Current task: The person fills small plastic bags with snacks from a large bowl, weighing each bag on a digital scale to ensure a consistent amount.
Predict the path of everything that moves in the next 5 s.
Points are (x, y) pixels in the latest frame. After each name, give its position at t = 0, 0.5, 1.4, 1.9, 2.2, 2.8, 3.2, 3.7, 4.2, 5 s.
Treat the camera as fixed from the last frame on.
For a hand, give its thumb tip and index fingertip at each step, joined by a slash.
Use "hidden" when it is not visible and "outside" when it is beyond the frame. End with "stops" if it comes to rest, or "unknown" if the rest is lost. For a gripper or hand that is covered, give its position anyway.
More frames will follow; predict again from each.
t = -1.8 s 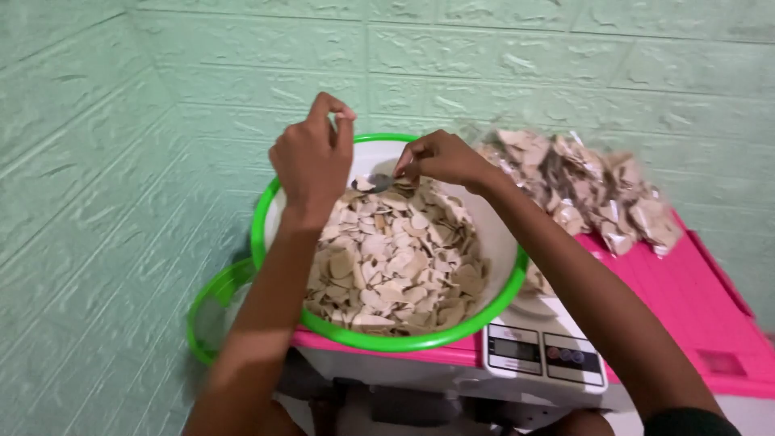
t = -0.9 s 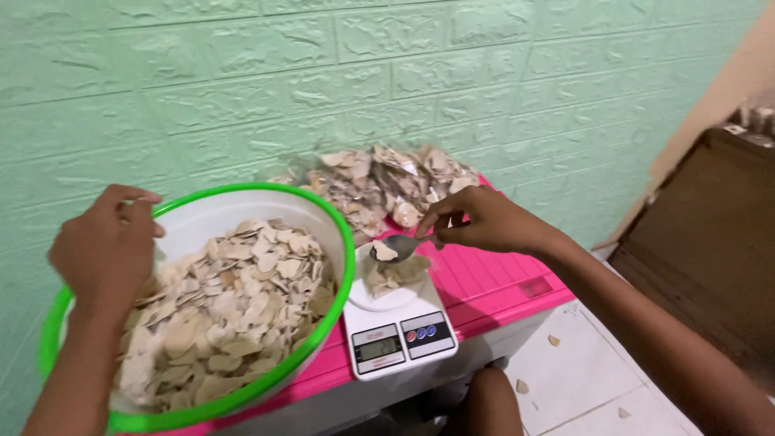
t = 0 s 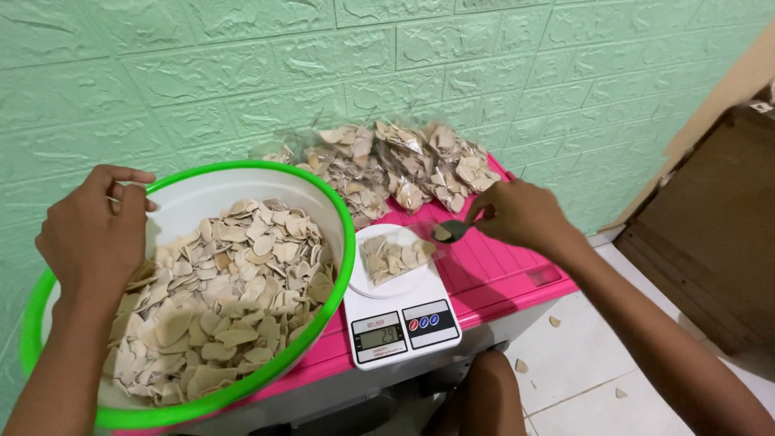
metal spoon: (465, 225) (470, 221) (449, 181) (424, 219) (405, 185) (407, 199) (246, 117) (97, 240) (102, 242) (111, 211)
small plastic snack bag: (397, 257) (397, 257) (397, 257) (397, 257) (418, 215) (400, 205) hidden hidden hidden hidden
small plastic snack bag: hidden hidden hidden hidden hidden hidden hidden hidden (137, 419) outside
left hand: (124, 196)/(151, 184) (124, 196)/(152, 184) (129, 197)/(156, 188) (127, 199)/(155, 188) (128, 200)/(154, 190) (137, 193)/(150, 191) (34, 182)/(71, 176) outside/(23, 368) (149, 411)/(145, 416) outside
right hand: (479, 219)/(470, 225) (499, 219)/(472, 221) (474, 186)/(458, 180) (412, 238)/(453, 254) (436, 196)/(419, 199) (413, 204)/(406, 190) (240, 138)/(230, 156) (96, 235)/(96, 235) (92, 233)/(80, 232) (122, 214)/(112, 218)

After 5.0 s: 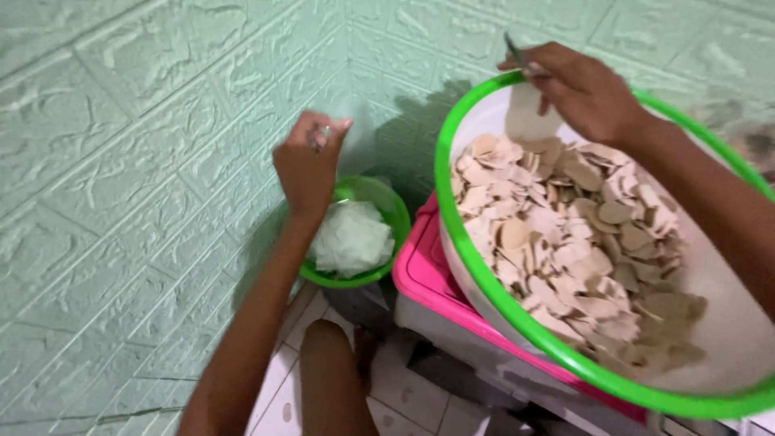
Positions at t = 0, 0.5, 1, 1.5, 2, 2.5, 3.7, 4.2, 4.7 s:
metal spoon: (521, 61) (630, 142) (572, 147) (675, 91) (639, 170) (684, 231) (685, 175) (623, 196) (597, 200)
small plastic snack bag: (322, 136) (638, 21) (671, 55) outside (554, 38) (589, 42) (587, 41) (580, 40) (573, 51)
left hand: (345, 120)/(334, 133) (612, 34)/(611, 23) (680, 71)/(747, 35) outside outside/(518, 15) outside/(550, 2) outside/(538, 9) outside/(533, 9) (542, 1)/(517, 22)
right hand: (537, 70)/(506, 68) (665, 90)/(642, 48) (620, 142)/(611, 122) (674, 141)/(660, 28) (665, 173)/(666, 179) (738, 214)/(717, 215) (684, 169)/(668, 184) (643, 185)/(617, 193) (611, 183)/(594, 198)

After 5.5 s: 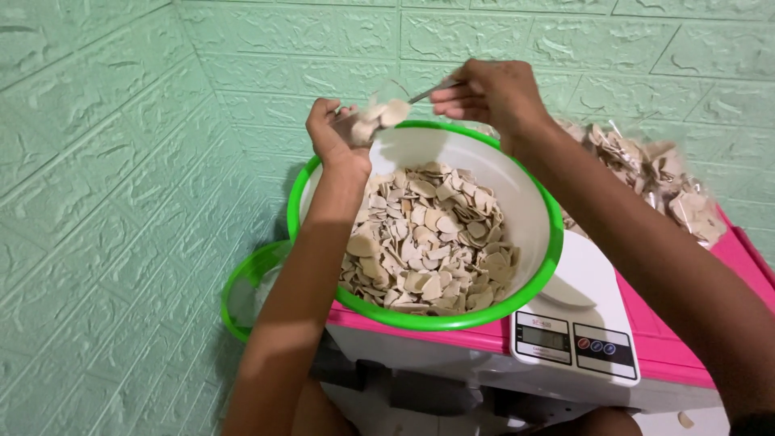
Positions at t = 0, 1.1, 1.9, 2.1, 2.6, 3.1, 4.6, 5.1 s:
metal spoon: (421, 96) (456, 243) (457, 159) (450, 94) (445, 127) (436, 239) (434, 86) (479, 123)
small plastic snack bag: (368, 114) (362, 117) (362, 121) (362, 120) (349, 117) (354, 121) (387, 129) (382, 96)
left hand: (339, 104)/(334, 114) (322, 101)/(320, 120) (322, 102)/(321, 126) (325, 105)/(326, 110) (314, 111)/(322, 116) (317, 106)/(319, 130) (363, 115)/(389, 122) (370, 98)/(382, 100)
right hand: (460, 76)/(442, 87) (449, 225)/(459, 244) (488, 124)/(478, 139) (501, 65)/(486, 74) (505, 86)/(487, 94) (437, 218)/(430, 229) (467, 52)/(460, 61) (537, 110)/(523, 115)

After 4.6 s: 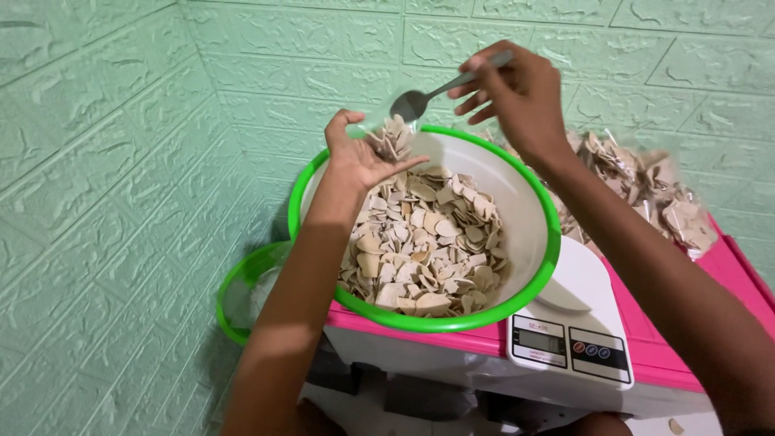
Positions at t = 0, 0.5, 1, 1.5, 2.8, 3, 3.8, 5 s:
metal spoon: (438, 92) (481, 129) (467, 144) (467, 148) (438, 255) (434, 254) (503, 134) (468, 228)
small plastic snack bag: (390, 133) (385, 101) (381, 91) (368, 93) (390, 90) (394, 94) (402, 140) (379, 115)
left hand: (367, 118)/(391, 127) (373, 102)/(385, 104) (379, 102)/(378, 94) (364, 93)/(362, 74) (390, 101)/(379, 97) (390, 102)/(377, 105) (390, 144)/(393, 138) (375, 105)/(373, 114)
right hand: (472, 60)/(465, 69) (537, 117)/(523, 122) (515, 123)/(502, 133) (512, 127)/(501, 136) (451, 240)/(444, 243) (448, 237)/(440, 239) (562, 111)/(548, 123) (496, 203)/(484, 212)

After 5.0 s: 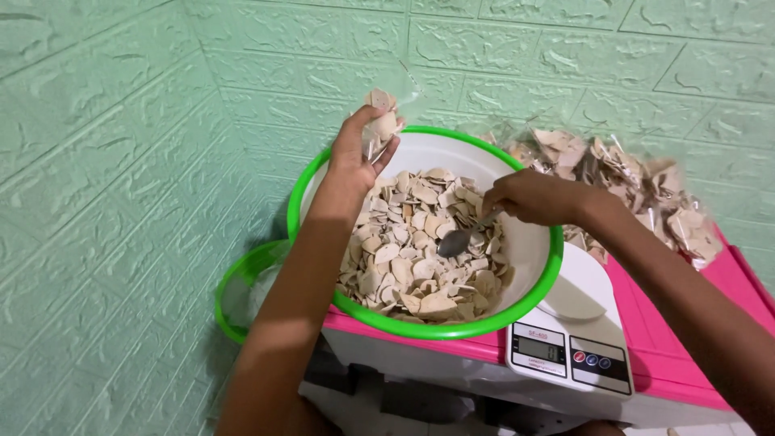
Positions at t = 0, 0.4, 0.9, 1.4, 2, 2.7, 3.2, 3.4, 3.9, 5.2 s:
metal spoon: (472, 230) (471, 263) (460, 257) (512, 177) (463, 110) (467, 248) (469, 257) (469, 255) (529, 144) (476, 116)
small plastic snack bag: (386, 116) (389, 119) (393, 128) (404, 147) (413, 150) (399, 112) (408, 130) (412, 133) (419, 144) (407, 126)
left hand: (383, 107)/(381, 115) (391, 108)/(390, 118) (397, 118)/(395, 126) (402, 119)/(408, 133) (411, 119)/(409, 134) (397, 100)/(392, 113) (403, 112)/(397, 122) (407, 118)/(405, 126) (413, 122)/(408, 130) (404, 110)/(394, 122)
right hand: (500, 206)/(488, 215) (470, 256)/(461, 267) (469, 243)/(457, 256) (532, 162)/(507, 172) (518, 88)/(490, 84) (487, 223)/(478, 224) (475, 242)/(465, 257) (486, 232)/(476, 245) (567, 117)/(537, 130) (525, 127)/(494, 118)

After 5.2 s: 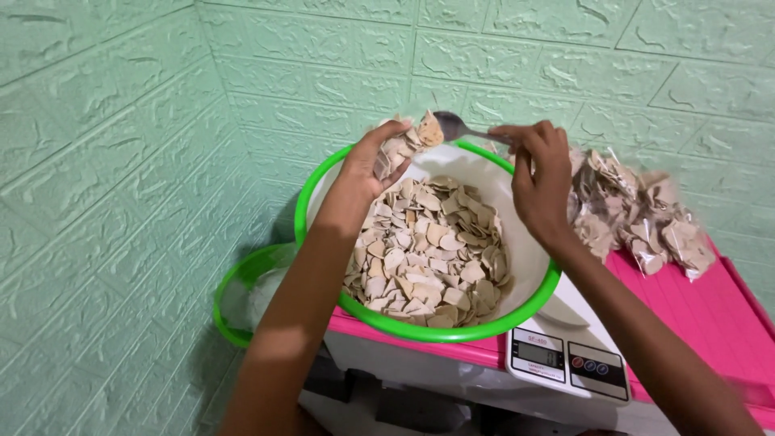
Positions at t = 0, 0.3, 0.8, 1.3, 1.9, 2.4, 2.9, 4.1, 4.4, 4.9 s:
metal spoon: (475, 132) (485, 122) (455, 86) (496, 95) (475, 174) (647, 152) (639, 261) (645, 248) (653, 250) (622, 240)
small plastic snack bag: (408, 139) (394, 141) (409, 118) (449, 136) (448, 142) (576, 155) (567, 278) stops
left hand: (406, 124)/(395, 135) (395, 121)/(389, 131) (416, 120)/(405, 113) (449, 146)/(430, 123) (443, 155)/(433, 138) (463, 142)/(455, 108) (456, 150)/(457, 126) (441, 158)/(452, 164) (432, 154)/(447, 160) (432, 147)/(438, 154)
right hand: (522, 143)/(492, 134) (539, 138)/(507, 124) (433, 123)/(441, 129) (457, 121)/(470, 137) (460, 176)/(483, 183) (591, 163)/(589, 171) (607, 261)/(597, 282) (676, 245)/(649, 243) (677, 226)/(652, 252) (629, 212)/(639, 228)

